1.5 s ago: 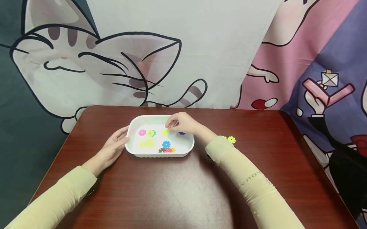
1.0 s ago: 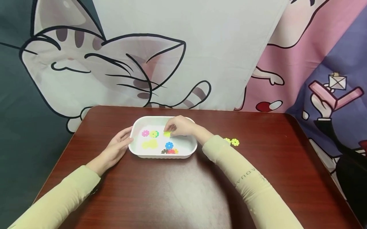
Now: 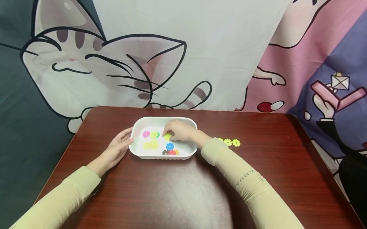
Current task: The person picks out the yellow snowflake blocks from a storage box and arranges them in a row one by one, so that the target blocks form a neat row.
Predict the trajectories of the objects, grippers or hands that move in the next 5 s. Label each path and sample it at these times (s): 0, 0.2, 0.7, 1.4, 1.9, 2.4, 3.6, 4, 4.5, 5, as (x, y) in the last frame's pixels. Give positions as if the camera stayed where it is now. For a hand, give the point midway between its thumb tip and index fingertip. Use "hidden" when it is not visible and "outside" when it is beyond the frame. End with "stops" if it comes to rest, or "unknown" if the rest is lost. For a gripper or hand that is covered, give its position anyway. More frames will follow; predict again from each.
yellow snowflake block: (167, 136) (167, 137) (168, 137) (178, 126) (199, 121) (223, 119) (246, 142) stops
right hand: (166, 138) (166, 139) (166, 137) (177, 125) (199, 120) (224, 118) (247, 140) stops

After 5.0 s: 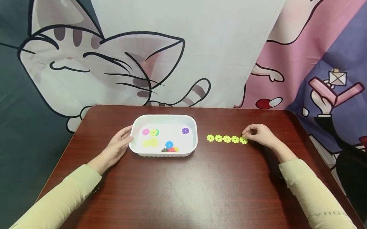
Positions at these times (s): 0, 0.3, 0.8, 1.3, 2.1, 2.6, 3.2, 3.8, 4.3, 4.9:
right hand: (244, 136) (238, 132) (222, 125) (201, 123) (172, 126) (158, 132) (150, 138) (151, 140) stops

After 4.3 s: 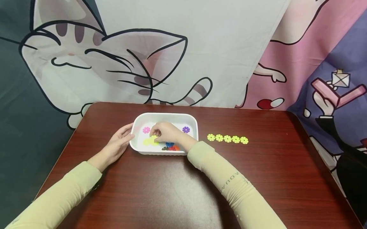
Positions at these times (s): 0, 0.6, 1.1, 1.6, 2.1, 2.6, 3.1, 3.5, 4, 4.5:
yellow snowflake block: (154, 139) (154, 139) (153, 138) (159, 129) (173, 123) (189, 117) (208, 118) (221, 121) (235, 125) (247, 133)
right hand: (151, 139) (151, 139) (151, 136) (157, 127) (172, 120) (188, 115) (208, 116) (222, 120) (236, 123) (248, 131)

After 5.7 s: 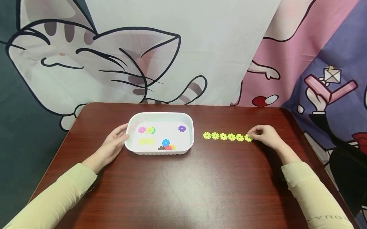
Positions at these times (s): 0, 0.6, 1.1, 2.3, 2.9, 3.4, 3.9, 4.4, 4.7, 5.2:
right hand: (250, 136) (249, 136) (245, 128) (181, 114) (157, 126) (150, 136) (149, 140) stops

